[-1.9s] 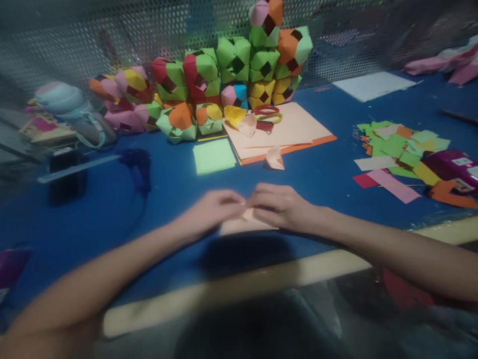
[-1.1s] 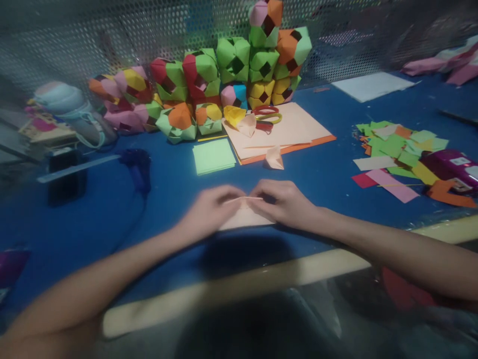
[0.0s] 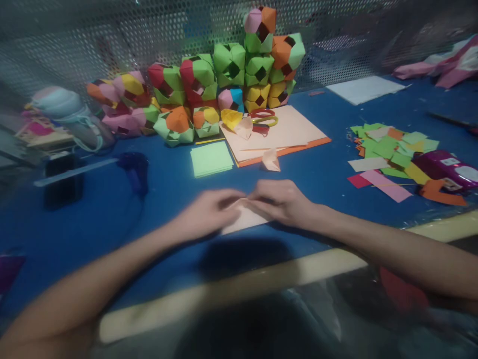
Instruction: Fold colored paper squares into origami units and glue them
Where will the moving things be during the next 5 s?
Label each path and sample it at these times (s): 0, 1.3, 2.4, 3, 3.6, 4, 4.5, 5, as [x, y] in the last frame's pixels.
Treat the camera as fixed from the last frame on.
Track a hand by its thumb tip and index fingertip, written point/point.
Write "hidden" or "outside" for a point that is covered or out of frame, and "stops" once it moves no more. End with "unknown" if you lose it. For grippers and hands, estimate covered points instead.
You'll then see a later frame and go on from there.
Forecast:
peach folded origami paper: [243, 217] [241, 214] [241, 223] [240, 228] [231, 206] [233, 208] stops
left hand: [240, 210]/[247, 202] [241, 205]/[246, 201] [243, 207]/[246, 215] [237, 208]/[238, 215] [226, 192]/[220, 197] [233, 195]/[227, 196] [234, 194]/[231, 195] [235, 199]/[234, 196]
right hand: [248, 206]/[251, 209] [249, 197]/[247, 203] [247, 200]/[247, 205] [244, 211]/[239, 210] [236, 188]/[241, 188] [240, 191]/[235, 196] [242, 193]/[236, 197] [240, 193]/[244, 198]

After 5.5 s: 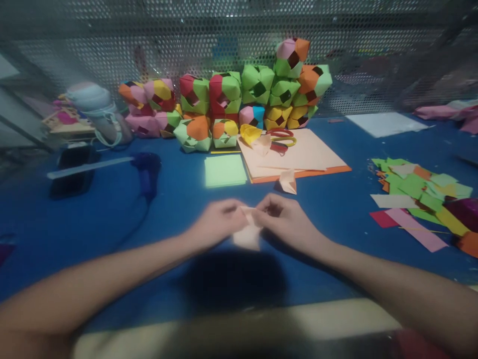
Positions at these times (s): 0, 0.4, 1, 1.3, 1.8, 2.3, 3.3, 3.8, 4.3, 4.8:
peach folded origami paper: [248, 230] [248, 230] [249, 242] [249, 248] [248, 220] [253, 226] [243, 207] [241, 221] [242, 219] [244, 218]
left hand: [249, 221]/[250, 217] [252, 214]/[252, 218] [252, 219]/[244, 233] [252, 223]/[241, 235] [244, 204]/[243, 205] [247, 209]/[245, 211] [234, 200]/[231, 201] [242, 210]/[235, 212] [243, 209]/[240, 212] [244, 212]/[240, 215]
right hand: [254, 213]/[259, 218] [254, 212]/[258, 219] [249, 214]/[249, 220] [248, 214]/[248, 220] [253, 204]/[252, 209] [252, 208]/[247, 215] [252, 205]/[255, 205] [252, 206]/[261, 211] [252, 212]/[252, 217] [250, 207]/[249, 211]

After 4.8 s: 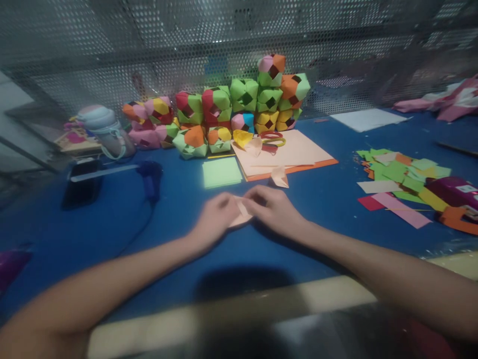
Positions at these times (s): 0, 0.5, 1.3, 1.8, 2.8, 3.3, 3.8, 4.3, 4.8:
peach folded origami paper: [241, 212] [241, 214] [246, 225] [241, 217] [240, 214] [246, 220] [244, 215] [239, 216] [242, 212]
left hand: [241, 208]/[238, 210] [239, 208]/[242, 207] [245, 212]/[242, 220] [239, 206]/[237, 206] [235, 206]/[235, 204] [243, 208]/[239, 211] [239, 207]/[238, 208] [235, 210]/[232, 209] [233, 210]/[234, 207]
right hand: [246, 201]/[245, 206] [248, 200]/[247, 206] [245, 203]/[244, 209] [246, 202]/[250, 211] [246, 199]/[247, 206] [248, 200]/[248, 210] [245, 202]/[253, 215] [247, 207]/[257, 216] [286, 163]/[279, 162]

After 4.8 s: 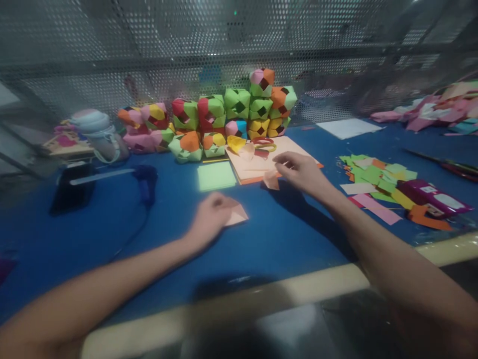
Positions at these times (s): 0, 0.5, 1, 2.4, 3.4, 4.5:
peach folded origami paper: [236, 214] [237, 216] [238, 216] [228, 208] [231, 213] [231, 218]
small peach origami unit: [271, 179] [271, 181] [256, 188] [231, 203] [234, 209] [233, 214]
left hand: [228, 212]/[228, 209] [230, 212]/[230, 210] [231, 212]/[232, 208] [227, 201]/[227, 194] [232, 208]/[224, 206] [232, 212]/[234, 208]
right hand: [277, 168]/[270, 167] [275, 180]/[276, 182] [267, 185]/[264, 184] [237, 199]/[242, 201] [242, 202]/[242, 206] [237, 205]/[239, 210]

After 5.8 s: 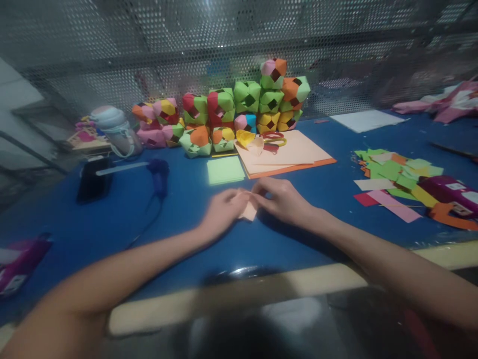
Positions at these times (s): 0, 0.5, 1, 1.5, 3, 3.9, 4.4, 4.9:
peach folded origami paper: [247, 210] [244, 212] [245, 212] [244, 214] [239, 200] [245, 207] stops
small peach origami unit: [250, 208] [247, 210] [248, 210] [247, 213] [245, 195] [249, 204] stops
left hand: [246, 201]/[249, 200] [240, 204]/[246, 202] [242, 205]/[245, 202] [240, 207]/[244, 202] [240, 193]/[238, 197] [244, 200]/[246, 198] [242, 198]/[243, 196] [240, 198]/[239, 199]
right hand: [253, 194]/[256, 201] [248, 198]/[251, 202] [248, 199]/[252, 205] [248, 199]/[252, 205] [254, 182]/[250, 189] [251, 191]/[249, 196] [250, 189]/[248, 193] [249, 193]/[256, 200]

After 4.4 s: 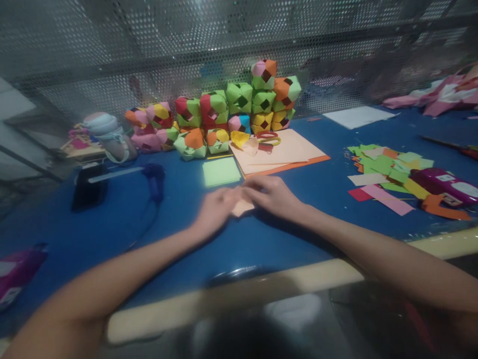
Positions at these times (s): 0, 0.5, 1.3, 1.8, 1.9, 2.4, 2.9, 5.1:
peach folded origami paper: [241, 206] [239, 206] [237, 206] [236, 206] [237, 207] [233, 200] [235, 204] hidden
small peach origami unit: [245, 204] [242, 204] [240, 204] [239, 205] [240, 205] [237, 198] [238, 202] hidden
left hand: [238, 199]/[240, 197] [236, 199]/[235, 200] [233, 201]/[228, 201] [233, 201]/[228, 200] [237, 200]/[231, 200] [229, 195]/[225, 194] [233, 198]/[227, 198] [222, 185]/[221, 184]
right hand: [246, 190]/[244, 194] [245, 194]/[252, 200] [244, 195]/[251, 201] [242, 198]/[250, 205] [245, 199]/[252, 204] [241, 196]/[243, 202] [244, 195]/[245, 202] [227, 179]/[230, 184]

